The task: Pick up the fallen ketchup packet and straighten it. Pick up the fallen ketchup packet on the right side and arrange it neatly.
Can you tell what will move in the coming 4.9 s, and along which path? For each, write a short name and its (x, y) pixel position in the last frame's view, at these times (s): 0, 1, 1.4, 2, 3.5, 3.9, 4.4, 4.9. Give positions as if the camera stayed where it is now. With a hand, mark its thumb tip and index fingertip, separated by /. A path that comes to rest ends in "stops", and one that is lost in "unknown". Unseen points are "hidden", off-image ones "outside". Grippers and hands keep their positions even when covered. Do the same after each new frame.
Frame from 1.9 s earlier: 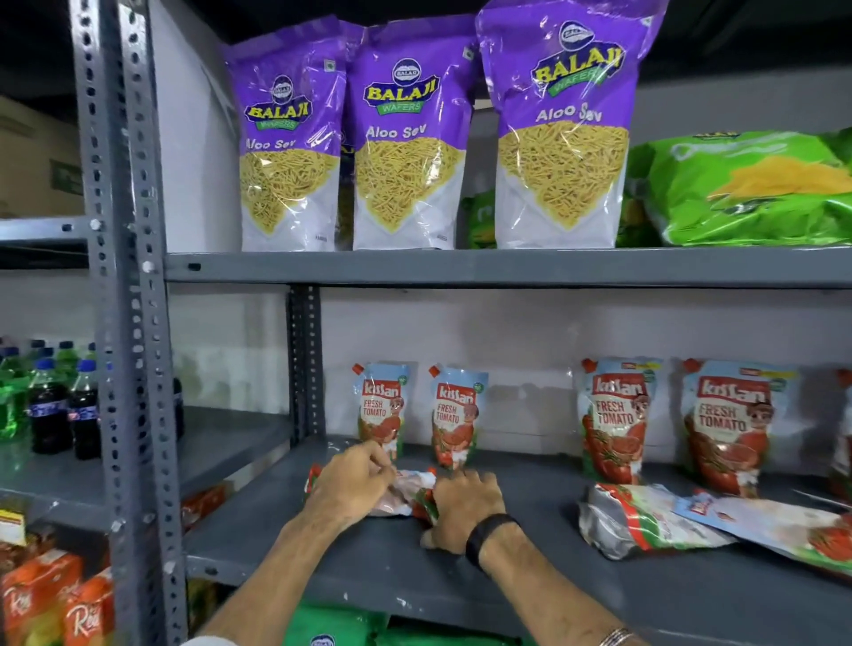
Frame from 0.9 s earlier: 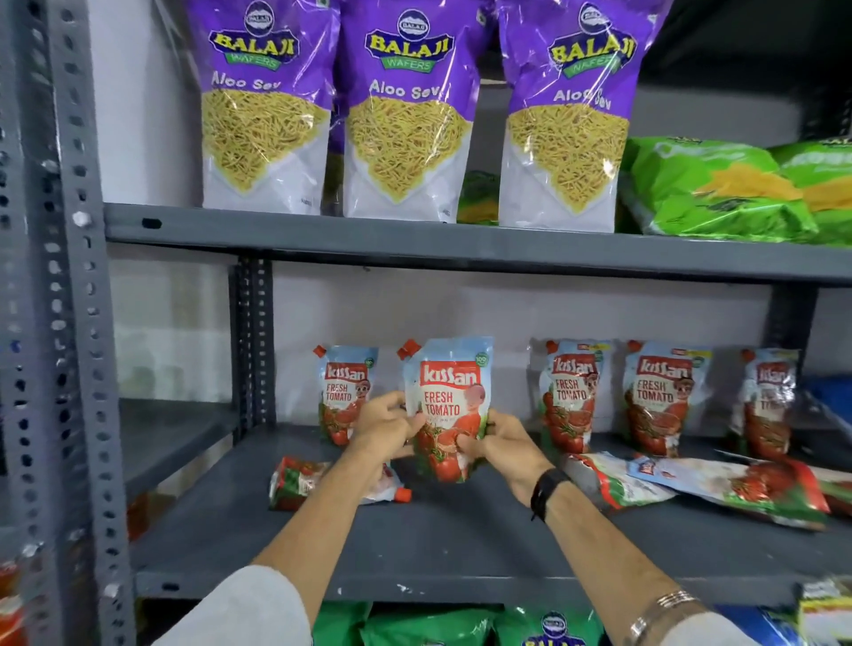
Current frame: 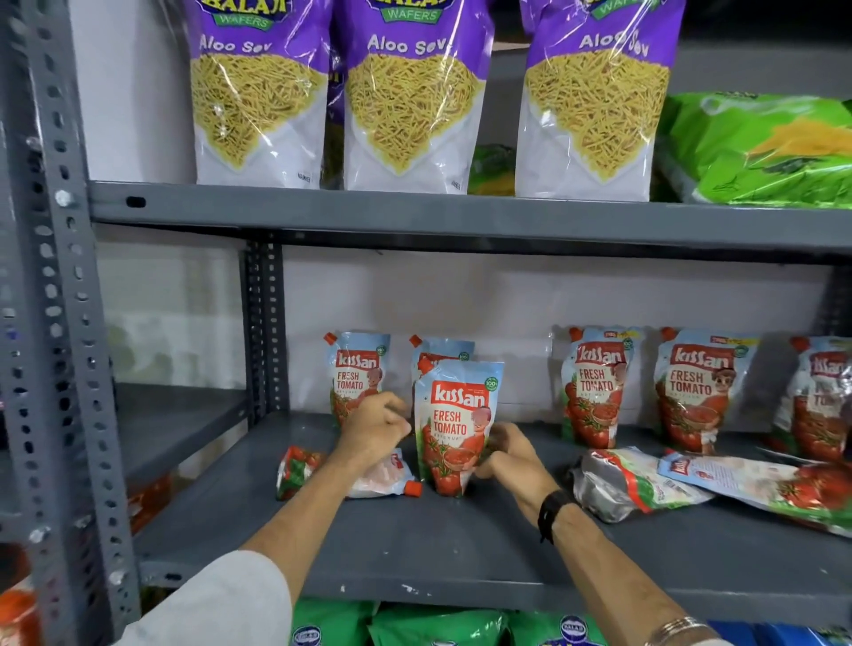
small Kissan ketchup pouch: (343, 476) (317, 403) (317, 417) (310, 421) (523, 418) stops
large Kissan ketchup pouch: (634, 485) (634, 485) (634, 485) (634, 485) (630, 478) (621, 466) (648, 436) (647, 406)
large Kissan ketchup pouch: (769, 487) (769, 487) (769, 487) (769, 487) (769, 487) (793, 489) outside outside
left hand: (406, 427)/(411, 412) (298, 388)/(319, 384) (297, 411)/(315, 409) (299, 414)/(313, 414) (691, 514)/(651, 477) (658, 466)/(654, 452) (639, 395)/(638, 415) (605, 397)/(617, 416)
right hand: (477, 475)/(479, 433) (337, 436)/(344, 434) (350, 438)/(343, 430) (355, 444)/(344, 435) (715, 494)/(711, 512) (703, 503)/(703, 517) (675, 435)/(657, 468) (686, 403)/(679, 392)

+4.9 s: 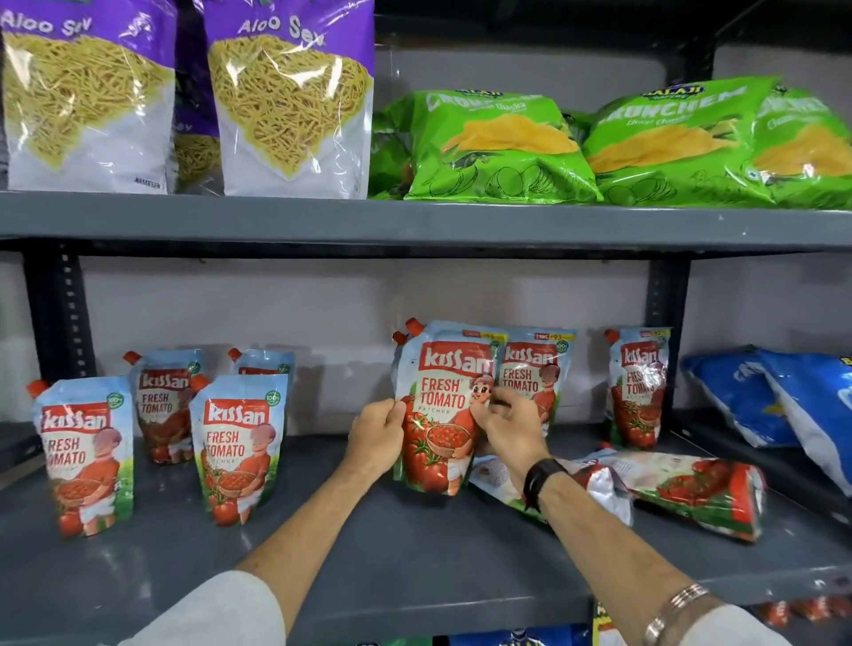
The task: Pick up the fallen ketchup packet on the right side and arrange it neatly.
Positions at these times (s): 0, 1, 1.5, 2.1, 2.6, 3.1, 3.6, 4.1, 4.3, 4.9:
large Kissan ketchup pouch: (559, 490) (559, 490) (570, 488) (600, 458) (635, 417) (605, 419) (593, 421) (584, 427) (600, 423) (593, 422)
left hand: (399, 403)/(413, 422) (405, 464)/(405, 459) (469, 531)/(458, 530) (543, 461)/(548, 466) (541, 395)/(552, 390) (513, 397)/(524, 393) (511, 403)/(525, 397) (502, 408)/(514, 408) (523, 405)/(543, 405) (526, 405)/(537, 398)
right hand: (474, 403)/(475, 392) (493, 462)/(477, 458) (507, 483)/(507, 476) (586, 413)/(584, 429) (640, 413)/(631, 418) (610, 415)/(609, 422) (606, 418)/(606, 424) (607, 424)/(605, 430) (627, 421)/(623, 424) (624, 427)/(610, 427)

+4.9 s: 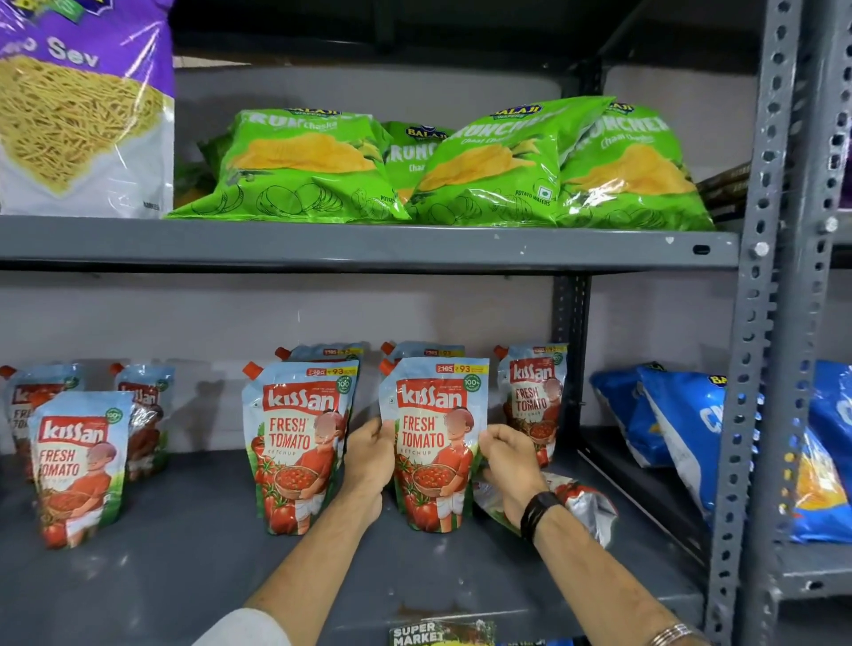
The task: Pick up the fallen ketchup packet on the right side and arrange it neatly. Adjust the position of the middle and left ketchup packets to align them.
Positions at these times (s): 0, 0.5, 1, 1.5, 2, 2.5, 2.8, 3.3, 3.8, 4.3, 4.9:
large Kissan ketchup pouch: (566, 507) (558, 511) (563, 475) (567, 417) (566, 399) (563, 435) (559, 432) (569, 432) stops
left hand: (386, 423)/(401, 416) (454, 501)/(449, 514) (512, 509)/(521, 523) (536, 432)/(543, 427) (543, 400)/(534, 396) (546, 437)/(536, 432) (546, 441)/(530, 430) (472, 455)/(456, 459) (433, 525)/(402, 479) (423, 521)/(396, 482) (280, 516)/(254, 469)
right hand: (484, 447)/(468, 446) (500, 511)/(504, 487) (544, 442)/(553, 441) (616, 399)/(603, 415) (613, 411)/(594, 407) (608, 440)/(598, 443) (607, 443)/(591, 449) (561, 430)/(564, 435) (446, 517)/(460, 482) (448, 513)/(471, 481) (291, 509)/(335, 460)

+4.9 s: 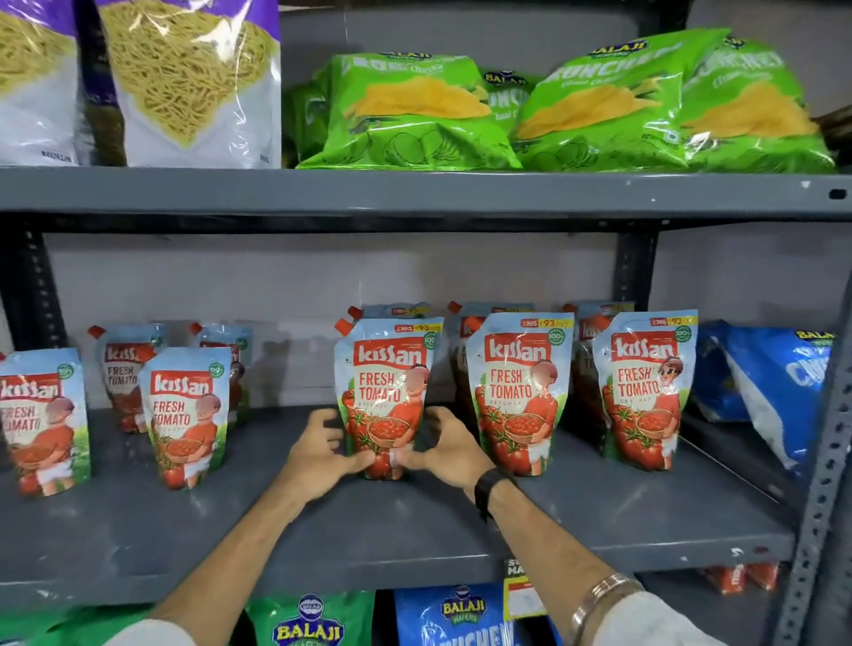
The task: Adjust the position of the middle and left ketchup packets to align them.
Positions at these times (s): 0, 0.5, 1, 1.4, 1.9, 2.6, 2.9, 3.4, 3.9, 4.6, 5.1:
small Kissan ketchup pouch: (185, 416) (185, 416) (185, 416) (185, 416) (185, 416) (185, 416) (185, 416) (185, 416) (184, 416) (165, 417) (165, 417)
left hand: (378, 462)/(344, 421) (385, 457)/(371, 419) (381, 440)/(373, 422) (344, 405)/(346, 424) (341, 401)/(346, 416) (342, 435)/(349, 435) (313, 448)/(312, 453) (164, 454)/(138, 426) (157, 459)/(162, 431) (79, 472)/(83, 462) (28, 486)/(22, 440)
right hand: (391, 456)/(420, 413) (398, 451)/(416, 420) (419, 462)/(422, 435) (434, 448)/(430, 462) (447, 451)/(440, 462) (444, 448)/(442, 454) (381, 464)/(392, 488) (179, 465)/(215, 429) (175, 459)/(197, 430) (128, 440)/(164, 438) (18, 480)/(80, 446)

